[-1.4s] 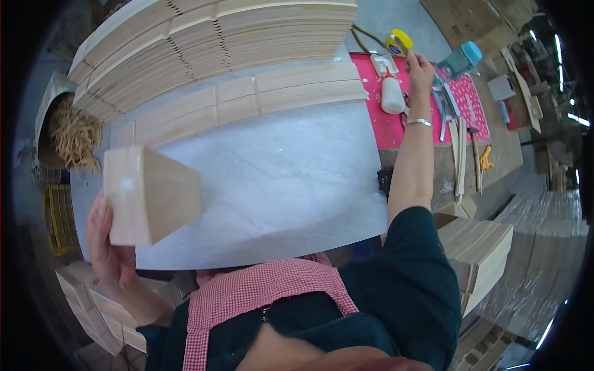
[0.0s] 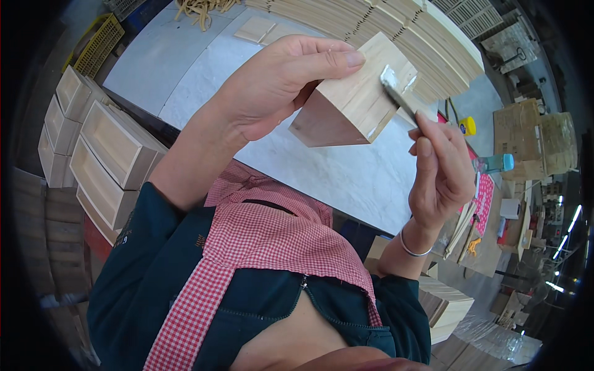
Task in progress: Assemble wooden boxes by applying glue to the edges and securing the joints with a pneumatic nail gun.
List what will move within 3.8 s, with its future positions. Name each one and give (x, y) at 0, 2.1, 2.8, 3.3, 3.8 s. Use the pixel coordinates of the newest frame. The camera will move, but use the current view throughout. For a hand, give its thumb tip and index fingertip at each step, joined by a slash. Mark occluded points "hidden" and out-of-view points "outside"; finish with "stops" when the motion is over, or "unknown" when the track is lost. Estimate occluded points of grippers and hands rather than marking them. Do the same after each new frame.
thin metal blade: (399, 99) (408, 102) (390, 110) (393, 95) (402, 100)
right hand: (415, 138)/(418, 113) (422, 138)/(428, 117) (407, 149)/(411, 125) (406, 135)/(409, 111) (414, 135)/(417, 112)

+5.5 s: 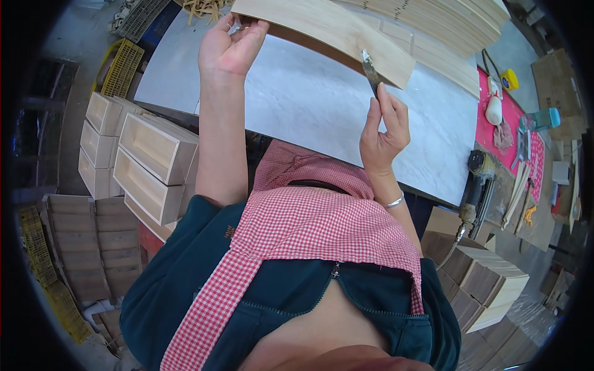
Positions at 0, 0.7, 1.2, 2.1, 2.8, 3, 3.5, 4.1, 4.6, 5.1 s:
light wooden box: (325, 32) (325, 26) (326, 25) (329, 23) (207, 44) (186, 49) (172, 49) (180, 63) stops
thin metal blade: (371, 73) (379, 64) (375, 61) (350, 68) (509, 115) (506, 104) hidden hidden (411, 102) (376, 118)
left hand: (233, 14)/(239, 5) (229, 14)/(232, 5) (229, 12)/(232, 3) (229, 18)/(236, 5) (160, 41)/(173, 30) (142, 49)/(153, 38) (206, 36)/(202, 31) (290, 40)/(288, 36) (415, 109)/(419, 113) (385, 133)/(389, 138)
right hand: (375, 102)/(381, 84) (371, 92)/(380, 73) (369, 89)/(377, 71) (354, 94)/(360, 74) (512, 120)/(513, 118) (504, 109)/(505, 102) (524, 119)/(525, 117) (489, 108)/(485, 105) (472, 126)/(474, 118) (503, 132)/(507, 130)

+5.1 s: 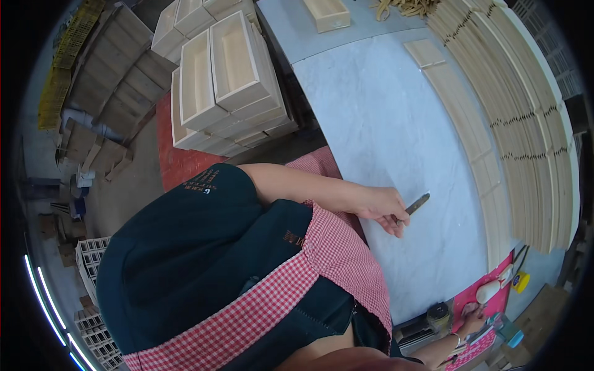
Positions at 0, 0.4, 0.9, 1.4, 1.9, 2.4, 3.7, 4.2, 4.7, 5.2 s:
thin metal blade: (416, 205) (381, 208) (367, 207) (370, 204) (370, 198) (360, 200) (368, 156) (364, 131) (359, 117) (371, 113)
pink rag: (469, 313) (459, 273) (384, 198) (394, 191) (407, 215) (384, 197) (389, 221) (452, 268) (411, 193) (355, 123)
left hand: (409, 222)/(407, 227) (369, 220)/(363, 226) (359, 212)/(355, 218) (360, 210)/(357, 216) (349, 194)/(356, 189) (357, 204)/(353, 209) (347, 157)/(354, 164) (340, 134)/(348, 140) (340, 123)/(348, 128) (347, 118)/(356, 124)
right hand: (478, 308)/(482, 309) (474, 275)/(482, 271) (387, 201)/(394, 196) (392, 195)/(400, 194) (411, 219)/(421, 218) (392, 204)/(399, 208) (388, 213)/(413, 207) (447, 254)/(457, 252) (419, 198)/(430, 188) (340, 138)/(352, 122)

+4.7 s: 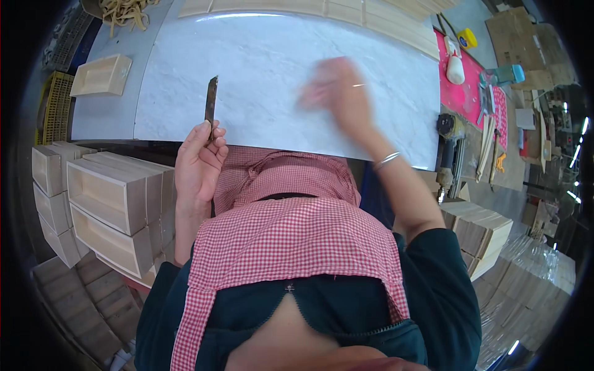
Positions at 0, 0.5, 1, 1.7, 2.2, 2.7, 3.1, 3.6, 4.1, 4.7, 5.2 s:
thin metal blade: (211, 102) (212, 88) (304, 72) (430, 73) (488, 50) (480, 47) (472, 45) (472, 45) hidden hidden hidden
pink rag: (317, 91) (218, 108) (455, 88) (473, 98) stops
grooved folding wooden strip: (329, 9) (329, 9) (329, 9) (329, 9) (329, 9) (329, 9) (310, 21) (323, 14) (333, 48) (331, 72) (332, 73)
left hand: (206, 125)/(216, 119) (204, 116)/(216, 109) (288, 88)/(298, 88) (419, 89)/(421, 95) (313, 84)/(317, 83) (298, 61)/(302, 58) (302, 60)/(306, 55) (200, 12)/outside (251, 52)/(260, 41) (264, 116)/(278, 98) (276, 111)/(283, 83)
right hand: (326, 86)/(324, 70) (224, 131)/(215, 111) (461, 97)/(462, 93) (420, 94)/(420, 86) (489, 54)/(488, 54) (462, 38)/(466, 38) (405, 57)/(411, 44) (433, 68)/(439, 63) (379, 79)/(377, 69) (331, 118)/(333, 106) (315, 109)/(324, 99)

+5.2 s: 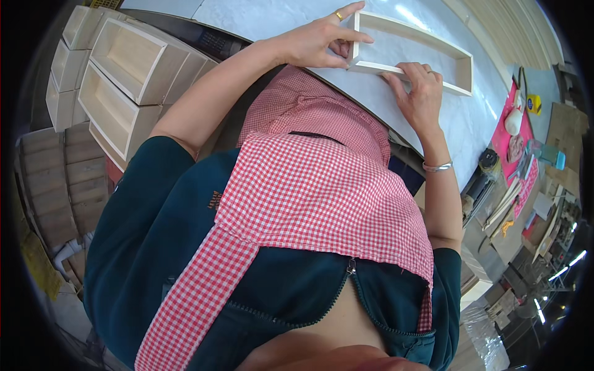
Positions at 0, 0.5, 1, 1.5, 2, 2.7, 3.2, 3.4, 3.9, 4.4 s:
grooved folding wooden strip: (410, 54) (411, 53) (413, 53) (411, 51) (407, 47) (414, 35) stops
pneumatic nail gun: (484, 174) (484, 174) (484, 174) (484, 174) (484, 174) (495, 176) (501, 171) (504, 186) (490, 179) (484, 186)
left hand: (349, 58)/(367, 37) (350, 66)/(373, 43) (348, 68)/(372, 43) (352, 68)/(373, 41) (352, 65)/(346, 11) (377, 50)/(353, 12) (371, 62)/(353, 3) (362, 64)/(347, 9) (365, 59)/(358, 6) (365, 59)/(355, 7)
right hand: (386, 74)/(398, 70) (385, 72)/(396, 67) (350, 62)/(369, 57) (354, 71)/(355, 56) (449, 111)/(470, 102) (483, 179)/(488, 184) (486, 171)/(494, 178) (492, 182)/(499, 192) (484, 156)/(494, 158) (364, 59)/(382, 51)

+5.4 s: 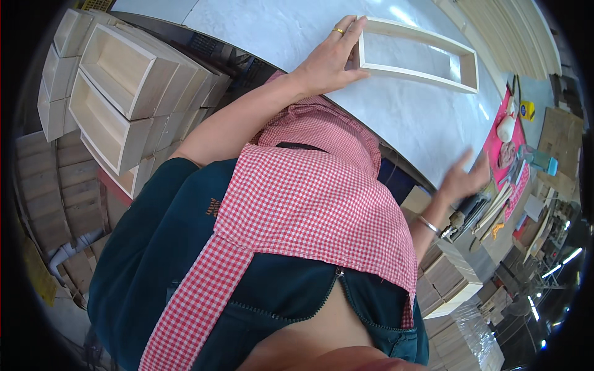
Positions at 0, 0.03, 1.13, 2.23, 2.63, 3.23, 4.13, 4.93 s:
grooved folding wooden strip: (416, 55) (417, 53) (443, 71) (433, 68) (434, 54) (437, 56) (408, 92) (414, 102)
pneumatic nail gun: (471, 202) (471, 202) (445, 167) (426, 148) (424, 150) (422, 150) (482, 201) hidden
left hand: (366, 71)/(366, 19) (366, 70)/(364, 17) (398, 87)/(385, 18) (390, 80)/(378, 25) (396, 70)/(378, 23) (397, 72)/(379, 25) (371, 26)/(354, 59) (391, 111)/(399, 94)
right hand: (459, 145)/(477, 148) (471, 162)/(486, 167) (415, 173)/(424, 169) (397, 157)/(414, 158) (387, 165)/(415, 158) (381, 166)/(415, 158) (471, 213)/(484, 212) (497, 121)/(506, 136)

